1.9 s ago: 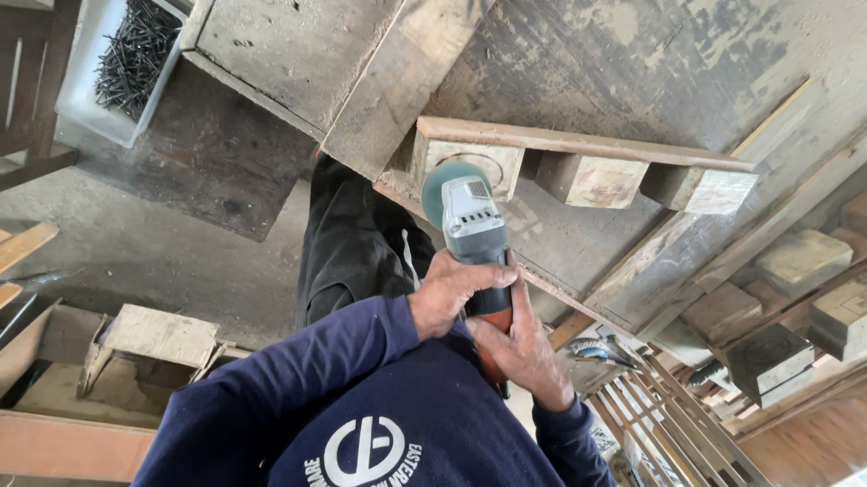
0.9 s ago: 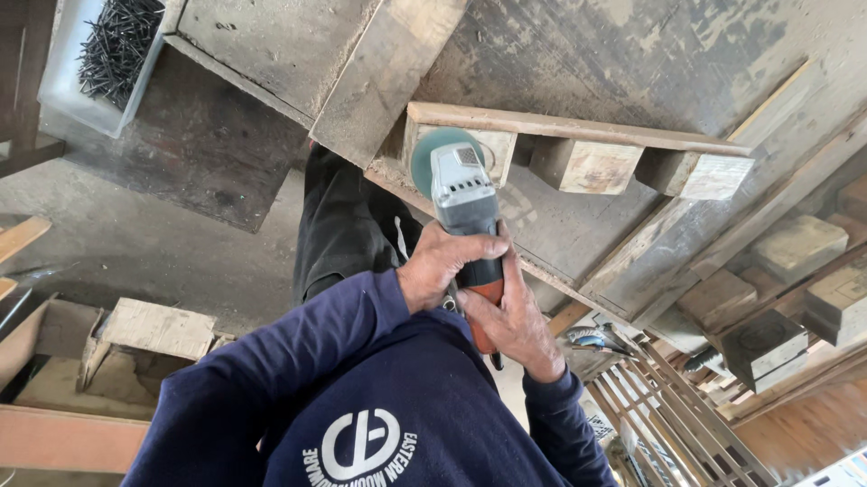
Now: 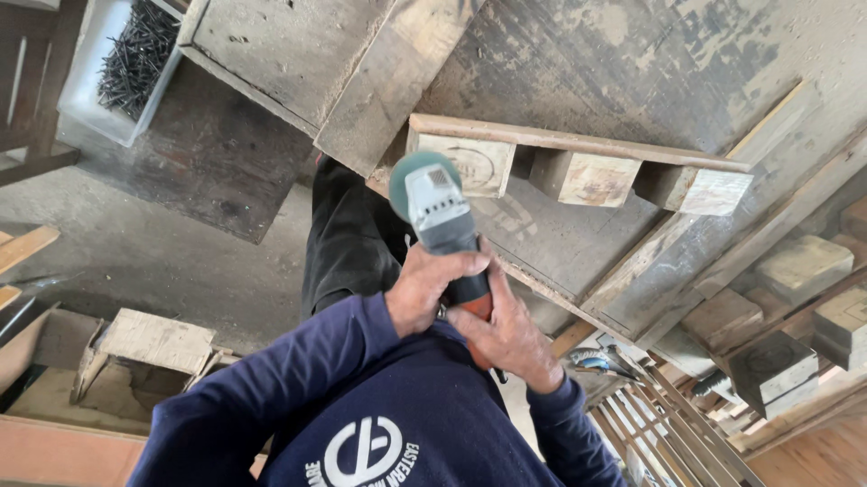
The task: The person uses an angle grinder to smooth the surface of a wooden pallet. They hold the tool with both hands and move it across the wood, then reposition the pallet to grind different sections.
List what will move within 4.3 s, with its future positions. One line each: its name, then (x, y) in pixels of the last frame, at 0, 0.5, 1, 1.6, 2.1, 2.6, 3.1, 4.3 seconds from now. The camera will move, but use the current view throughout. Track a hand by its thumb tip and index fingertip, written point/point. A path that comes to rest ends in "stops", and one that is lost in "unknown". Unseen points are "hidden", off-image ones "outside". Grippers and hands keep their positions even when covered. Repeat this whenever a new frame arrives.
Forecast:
gray and orange angle grinder: (452, 243) (482, 241) (475, 239) (517, 250) (510, 227) (484, 231) (511, 227) (505, 269)
left hand: (475, 259)/(479, 242) (507, 255)/(510, 243) (502, 256)/(506, 244) (543, 267)/(543, 251) (534, 246)/(537, 229) (513, 250)/(515, 233) (537, 247)/(540, 230) (528, 288)/(531, 269)
right hand: (448, 307)/(484, 235) (474, 304)/(511, 236) (471, 306)/(507, 239) (498, 305)/(544, 248) (492, 287)/(544, 227) (477, 294)/(519, 228) (494, 286)/(543, 224) (486, 323)/(534, 262)

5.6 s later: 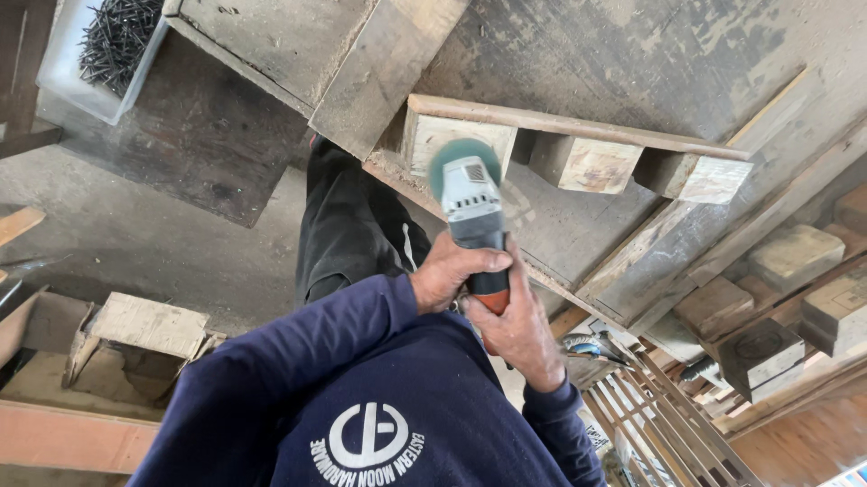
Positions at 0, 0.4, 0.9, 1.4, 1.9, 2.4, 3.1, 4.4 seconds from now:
gray and orange angle grinder: (480, 241) (493, 223) (481, 216) (478, 222) (501, 255) (504, 244) (500, 261) (492, 245)
left hand: (510, 262)/(512, 240) (523, 243)/(525, 223) (509, 237)/(511, 218) (499, 243)/(501, 223) (525, 275)/(526, 253) (531, 271)/(529, 260) (530, 271)/(527, 260) (520, 271)/(519, 262)
right hand: (467, 300)/(516, 237) (478, 284)/(528, 222) (465, 280)/(512, 219) (466, 286)/(513, 223) (483, 309)/(534, 251) (487, 310)/(527, 256) (483, 308)/(526, 254) (477, 310)/(509, 263)

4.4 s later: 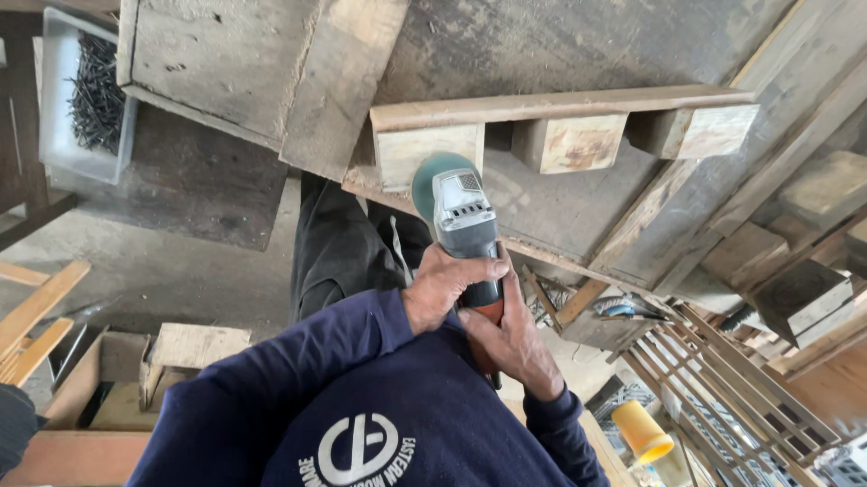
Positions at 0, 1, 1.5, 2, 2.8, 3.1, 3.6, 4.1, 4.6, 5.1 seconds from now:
gray and orange angle grinder: (471, 252) (449, 261) (471, 261) (463, 240) (506, 285) (489, 273) (463, 269) (530, 286) (594, 328) (625, 329)
left hand: (499, 277)/(500, 265) (480, 270)/(482, 258) (500, 269)/(501, 253) (492, 262)/(494, 251) (530, 303)/(527, 286) (513, 295)/(509, 268) (489, 282)/(485, 259) (554, 303)/(552, 284) (614, 367)/(615, 332) (568, 275)/(549, 249)
right hand: (465, 319)/(494, 264) (445, 319)/(483, 246) (461, 313)/(499, 248) (460, 307)/(498, 243) (483, 340)/(518, 287) (474, 332)/(518, 266) (463, 327)/(496, 255) (512, 340)/(561, 282) (563, 352)/(590, 313) (597, 339)/(615, 321)

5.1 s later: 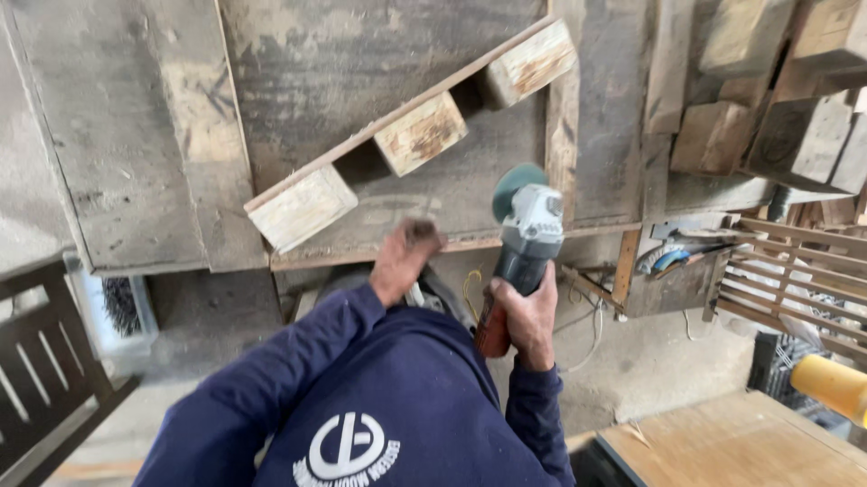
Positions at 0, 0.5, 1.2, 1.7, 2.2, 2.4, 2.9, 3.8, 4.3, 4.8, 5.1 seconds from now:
gray and orange angle grinder: (523, 258) (519, 227) (521, 209) (606, 203) (639, 206) (615, 206) (554, 254) (583, 360) (525, 362) (484, 345) (489, 347)
wooden pallet plank with three blocks: (416, 129) (416, 115) (387, 69) (381, 71) (395, 103) (404, 112) (436, 147) (471, 135) (481, 141) (490, 152) (494, 156)
left hand: (447, 239)/(436, 227) (430, 150)/(407, 79) (390, 84)/(345, 28) (422, 101)/(395, 17) (424, 144)/(437, 49) (435, 154)/(463, 84) (445, 162)/(502, 148) (494, 265)/(545, 250) (484, 280)/(546, 254) (554, 267)/(536, 255) (558, 265)/(540, 254)
right hand: (496, 279)/(517, 257) (489, 247)/(516, 225) (498, 232)/(520, 202) (588, 234)/(599, 206) (624, 234)/(629, 200) (600, 237)/(607, 199) (532, 273)/(549, 249) (577, 374)/(571, 351) (525, 371)/(516, 349) (486, 353)/(477, 332) (493, 354)/(481, 335)

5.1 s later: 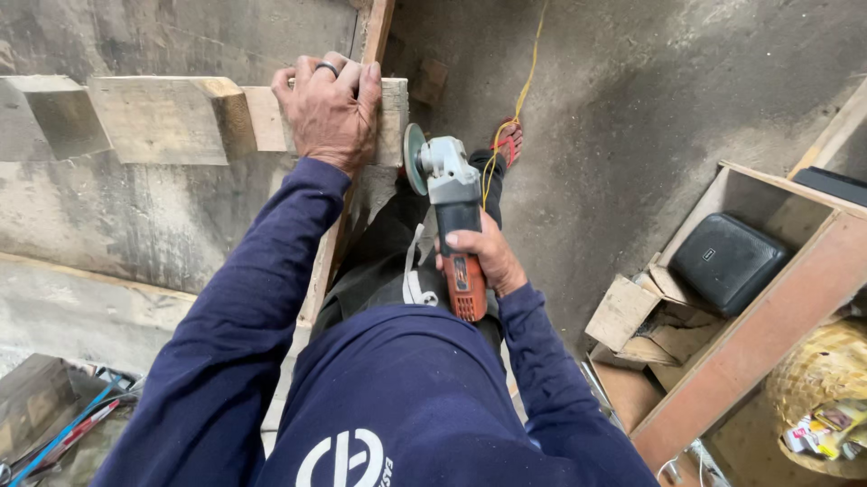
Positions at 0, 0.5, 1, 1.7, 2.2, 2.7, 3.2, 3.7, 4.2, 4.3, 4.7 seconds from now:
gray and orange angle grinder: (455, 221) (461, 199) (464, 186) (459, 168) (461, 192) (476, 163) (478, 187) (482, 184) (474, 198) (470, 177) (468, 177)
wooden pallet plank with three blocks: (173, 119) (171, 114) (175, 113) (188, 103) (195, 106) (195, 103) (189, 98) (193, 91) (178, 99) (175, 100) (170, 92)
right hand: (452, 233)/(444, 214) (460, 214)/(454, 206) (468, 198)/(456, 196) (461, 178)/(449, 173) (464, 202)/(450, 193) (491, 171)/(461, 195) (497, 187)/(452, 189) (506, 180)/(456, 191) (479, 214)/(459, 195) (472, 200)/(458, 185) (467, 207)/(456, 184)

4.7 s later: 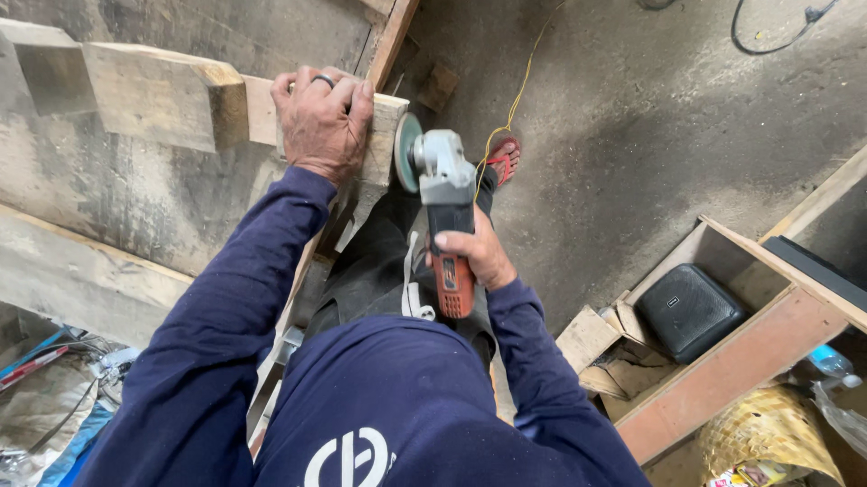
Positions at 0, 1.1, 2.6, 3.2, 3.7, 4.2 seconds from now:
gray and orange angle grinder: (448, 216) (447, 205) (438, 239) (438, 218) (444, 209) (436, 241)
wooden pallet plank with three blocks: (167, 95) (165, 107) (165, 110) (162, 109) (164, 106) (169, 112)
right hand: (442, 246)/(437, 219) (444, 230)/(436, 213) (431, 259)/(429, 228) (429, 241)/(426, 209) (433, 230)/(427, 193) (426, 259)/(426, 230)

